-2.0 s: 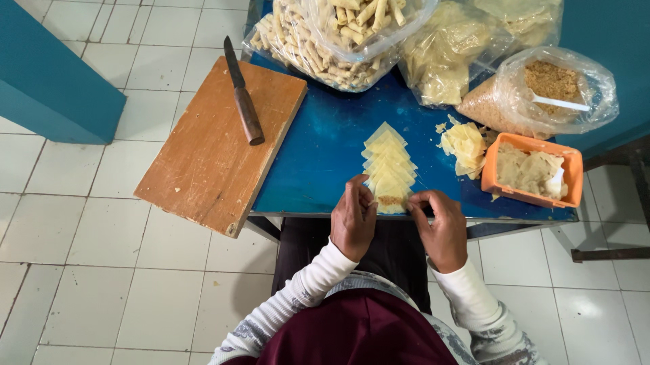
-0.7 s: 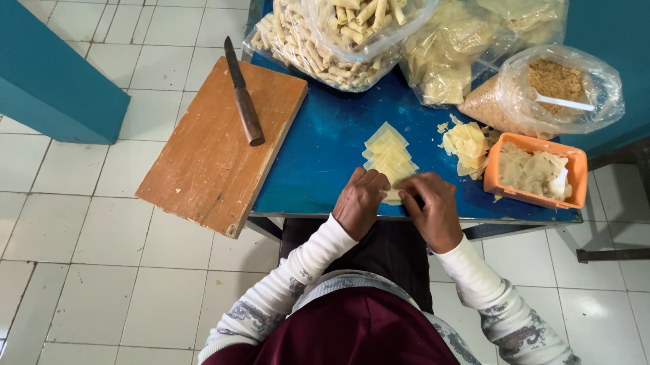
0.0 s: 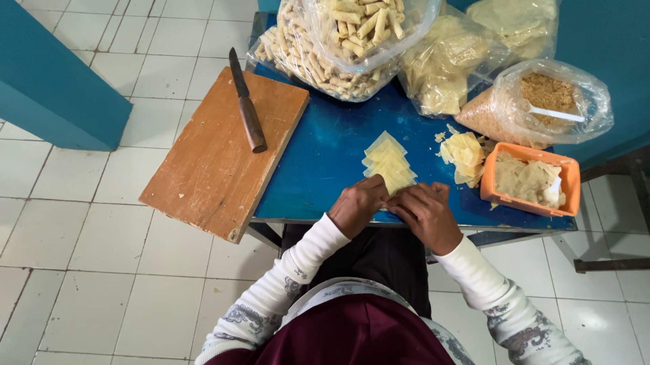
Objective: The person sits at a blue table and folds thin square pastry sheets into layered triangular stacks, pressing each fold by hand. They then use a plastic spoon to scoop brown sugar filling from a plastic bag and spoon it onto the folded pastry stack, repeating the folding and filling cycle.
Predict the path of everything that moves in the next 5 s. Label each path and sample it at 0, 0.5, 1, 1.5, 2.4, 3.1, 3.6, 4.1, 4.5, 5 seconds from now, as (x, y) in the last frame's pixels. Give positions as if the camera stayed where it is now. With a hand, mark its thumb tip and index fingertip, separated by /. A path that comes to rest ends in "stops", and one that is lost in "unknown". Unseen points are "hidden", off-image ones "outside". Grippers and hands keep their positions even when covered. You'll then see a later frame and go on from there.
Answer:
white plastic spoon: (551, 114) (551, 114) (551, 114) (551, 114) (551, 114) (551, 114) (538, 116) (543, 124) (554, 114) (406, 194)
thin yellow pastry sheet: (389, 201) (388, 199) (387, 196) (392, 191) (383, 179) hidden hidden hidden hidden hidden
left hand: (385, 200)/(382, 200) (386, 200)/(383, 195) (381, 208)/(379, 190) (379, 220)/(381, 207) (384, 230)/(389, 205) (383, 227)/(389, 204) (375, 225)/(391, 208) (373, 204)/(362, 194) stops
right hand: (392, 207)/(395, 203) (391, 200)/(394, 195) (406, 210)/(392, 191) (422, 202)/(389, 173) (386, 184)/(383, 153) (550, 32)/(544, 9) (556, 129)/(556, 125) (561, 128)/(557, 125) (579, 130)/(573, 124) (433, 199)/(427, 196)

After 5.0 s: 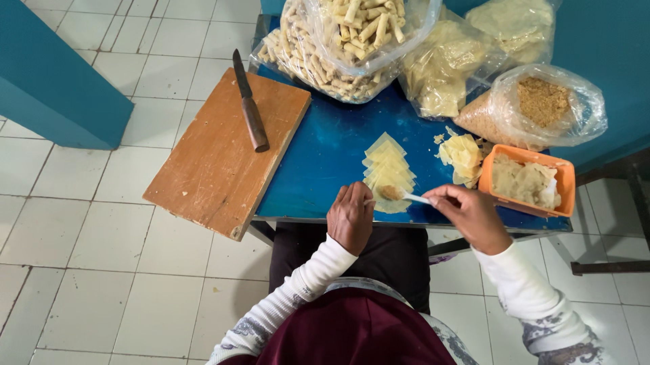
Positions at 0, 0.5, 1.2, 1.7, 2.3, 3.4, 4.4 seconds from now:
white plastic spoon: (406, 196) (404, 201) (531, 114) (544, 129) stops
left hand: (372, 201)/(365, 198) (375, 200)/(370, 188) (377, 205)/(377, 192) (375, 204)/(375, 188) (380, 215)/(379, 195) (380, 208)/(381, 197) (381, 202)/(376, 200)
right hand: (433, 201)/(427, 198) (432, 208)/(425, 201) (541, 106)/(537, 104) (403, 220)/(409, 205) (391, 213)/(394, 200) (389, 205)/(390, 198) (387, 209)/(390, 201)

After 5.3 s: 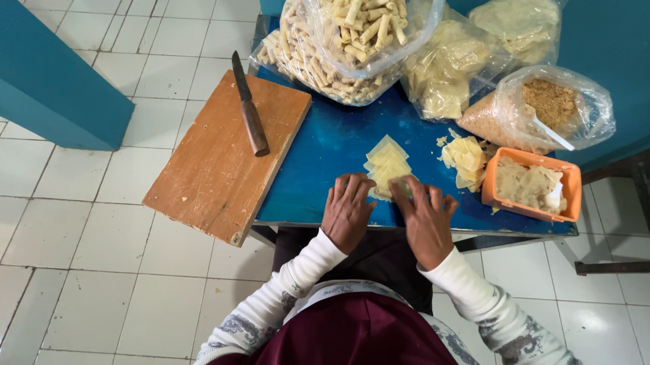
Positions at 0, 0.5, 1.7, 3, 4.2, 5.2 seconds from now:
white plastic spoon: (550, 133) (550, 133) (540, 125) (448, 163) (531, 143) (547, 126)
thin yellow pastry sheet: (392, 190) (390, 176) hidden hidden hidden hidden
left hand: (375, 205)/(374, 185) (379, 214)/(382, 195) (377, 216)/(384, 199) (373, 198)/(361, 190) (371, 198)/(375, 190) (372, 190)/(373, 177)
right hand: (407, 206)/(393, 184) (405, 181)/(389, 155) (556, 132)/(561, 136) (475, 173)/(469, 169) (549, 167)/(546, 166) (410, 196)/(413, 191)

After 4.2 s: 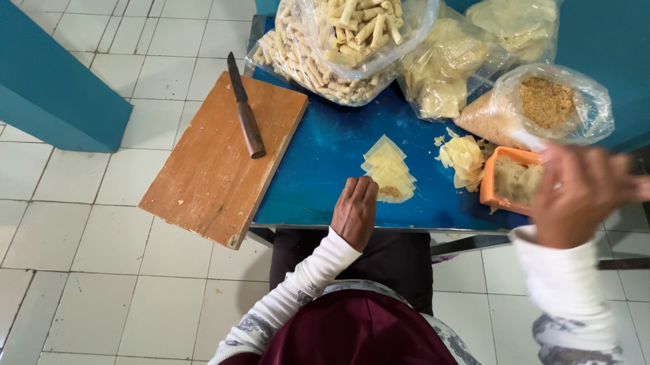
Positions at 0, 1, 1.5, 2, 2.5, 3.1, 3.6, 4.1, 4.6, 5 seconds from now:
white plastic spoon: (528, 140) (543, 123) stops
thin yellow pastry sheet: (391, 190) (391, 190) (390, 189) (392, 192) (394, 188) (389, 190) (389, 190) (391, 189) (390, 186) (389, 173)
left hand: (369, 197)/(373, 190) (370, 189)/(371, 176) (372, 184)/(373, 172) (384, 195)/(381, 173) (386, 193)/(386, 189) (382, 183)/(382, 184) (388, 192)/(385, 185) (388, 181)/(385, 181) (381, 185)/(381, 178) (381, 205)/(386, 189)
right hand: (547, 164)/(544, 162) (409, 195)/(411, 189) (408, 191)/(412, 184) (406, 201)/(403, 190) (402, 185)/(403, 181) (396, 194)/(395, 185) (394, 191)/(396, 186) (395, 187)/(397, 181) (400, 192)/(394, 180) (406, 179)/(391, 151)

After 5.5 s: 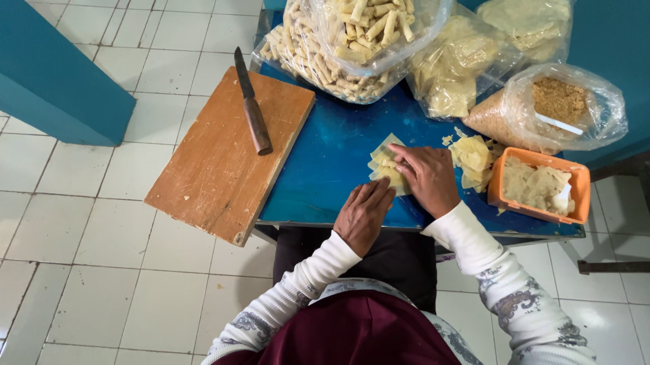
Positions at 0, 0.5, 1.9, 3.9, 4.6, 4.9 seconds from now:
thin yellow pastry sheet: (391, 164) (397, 165) (406, 199) hidden hidden hidden
left hand: (389, 206)/(391, 188) (390, 190)/(386, 166) (399, 196)/(401, 189) (376, 183)/(362, 169) (376, 185)/(374, 184) (370, 182)/(374, 179)
right hand: (395, 168)/(390, 146) (409, 170)/(413, 142) (497, 205)/(502, 208) outside (561, 133)/(563, 130) (587, 143)/(582, 144)

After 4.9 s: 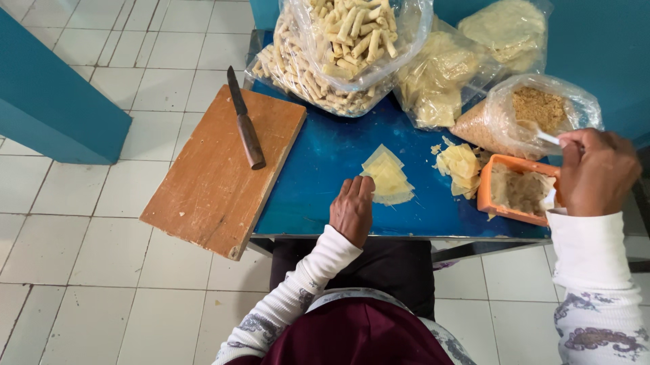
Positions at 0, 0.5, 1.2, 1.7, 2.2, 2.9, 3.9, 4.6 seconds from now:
white plastic spoon: (542, 135) (557, 127) (403, 187) (403, 190) (540, 117) (542, 139) stops
left hand: (364, 194)/(367, 190) (366, 192)/(368, 176) (373, 193)/(365, 170) (378, 191)/(372, 168) (383, 200)/(376, 176) (383, 207)/(378, 182) (380, 185)/(380, 184) (383, 188)/(381, 185)
right hand: (570, 148)/(567, 150) (583, 139)/(579, 137) (422, 186)/(423, 183) (426, 193)/(427, 190) (565, 127)/(558, 127) (408, 196)/(415, 192) (396, 182)/(397, 179) (391, 192)/(393, 185)

